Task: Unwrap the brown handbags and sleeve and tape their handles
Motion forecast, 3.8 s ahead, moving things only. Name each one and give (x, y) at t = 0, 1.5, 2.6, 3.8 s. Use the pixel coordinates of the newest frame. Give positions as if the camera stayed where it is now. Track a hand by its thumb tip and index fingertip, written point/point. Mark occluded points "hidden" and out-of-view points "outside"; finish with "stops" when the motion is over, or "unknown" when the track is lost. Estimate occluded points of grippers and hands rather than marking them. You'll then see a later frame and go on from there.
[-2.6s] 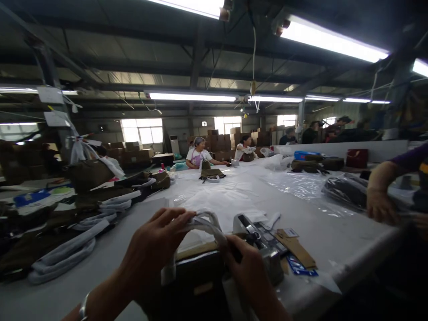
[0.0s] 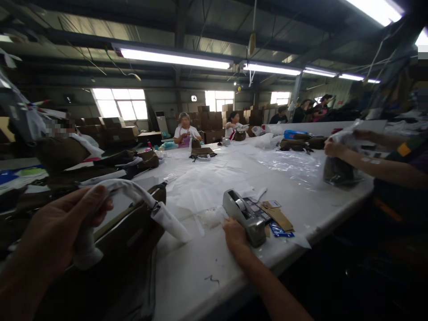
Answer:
brown handbag with white-sleeved handles: (114, 263) (162, 279) (165, 273) (164, 268)
white serrated plastic tie: hidden (196, 204) (177, 198) (168, 190)
left hand: (112, 190)/(107, 196) (174, 190)/(172, 189) (167, 203)/(176, 197) (162, 172)/(141, 134)
right hand: (226, 228)/(223, 228) (194, 217)/(187, 204) (179, 193)/(176, 199) (187, 213)/(177, 213)

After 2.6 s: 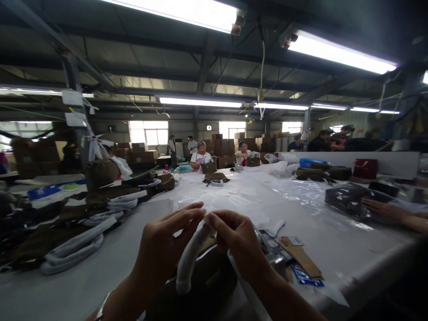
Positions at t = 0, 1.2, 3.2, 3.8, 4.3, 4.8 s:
brown handbag with white-sleeved handles: (197, 284) (193, 283) hidden (189, 299) (188, 301) (186, 298)
white serrated plastic tie: (206, 218) (199, 212) (220, 250) stops
left hand: (199, 222)/(206, 218) (197, 197)/(185, 167) unknown
right hand: (209, 215)/(204, 220) (211, 234)/(203, 233) (304, 214)/(304, 219) (206, 277)/(206, 285) (195, 284)/(191, 297) (215, 281)/(212, 278)

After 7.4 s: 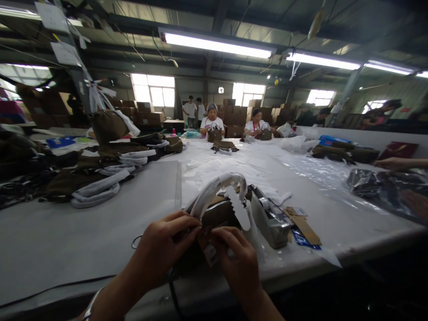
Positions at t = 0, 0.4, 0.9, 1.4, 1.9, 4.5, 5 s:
brown handbag with white-sleeved handles: (204, 241) (203, 238) (205, 241) (206, 241) (206, 241) (319, 166) (282, 168)
brown paper hang tag: (209, 249) (207, 249) (208, 248) (207, 248) (208, 250) (335, 172) hidden
left hand: (197, 230)/(202, 229) (197, 230)/(202, 229) (197, 231)/(203, 231) (196, 235)/(201, 235) (196, 235)/(201, 236) (248, 209)/(250, 207) (206, 213)/(207, 218)
right hand: (215, 239)/(213, 234) (215, 230)/(210, 232) (213, 231)/(212, 227) (209, 231)/(209, 230) (210, 234)/(207, 232) (356, 178)/(348, 174) (283, 211)/(282, 209)

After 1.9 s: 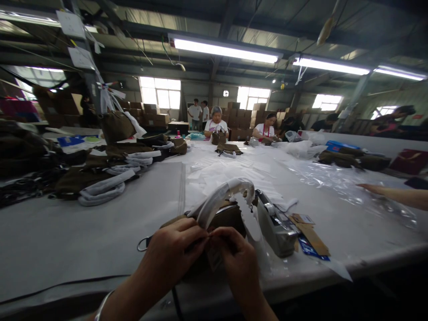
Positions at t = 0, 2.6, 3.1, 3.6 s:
brown handbag with white-sleeved handles: (209, 245) (326, 173) (288, 173) (288, 173)
brown paper hang tag: (213, 255) (345, 180) hidden hidden
left hand: (201, 238)/(207, 241) (254, 214)/(256, 212) (209, 216)/(211, 221) (205, 230)/(207, 235)
right hand: (215, 238)/(212, 236) (368, 186)/(359, 182) (288, 218)/(287, 216) unknown

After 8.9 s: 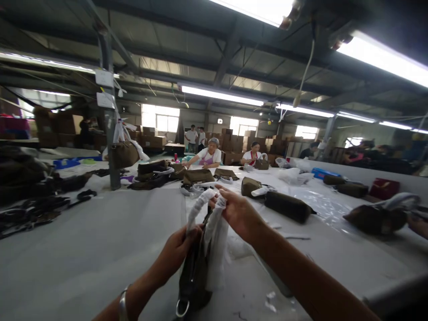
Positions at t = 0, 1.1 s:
brown handbag with white-sleeved handles: (195, 266) (228, 281)
left hand: (200, 226)/(205, 229) (238, 269)/(233, 280)
right hand: (220, 190)/(214, 186) (249, 257)/(239, 261)

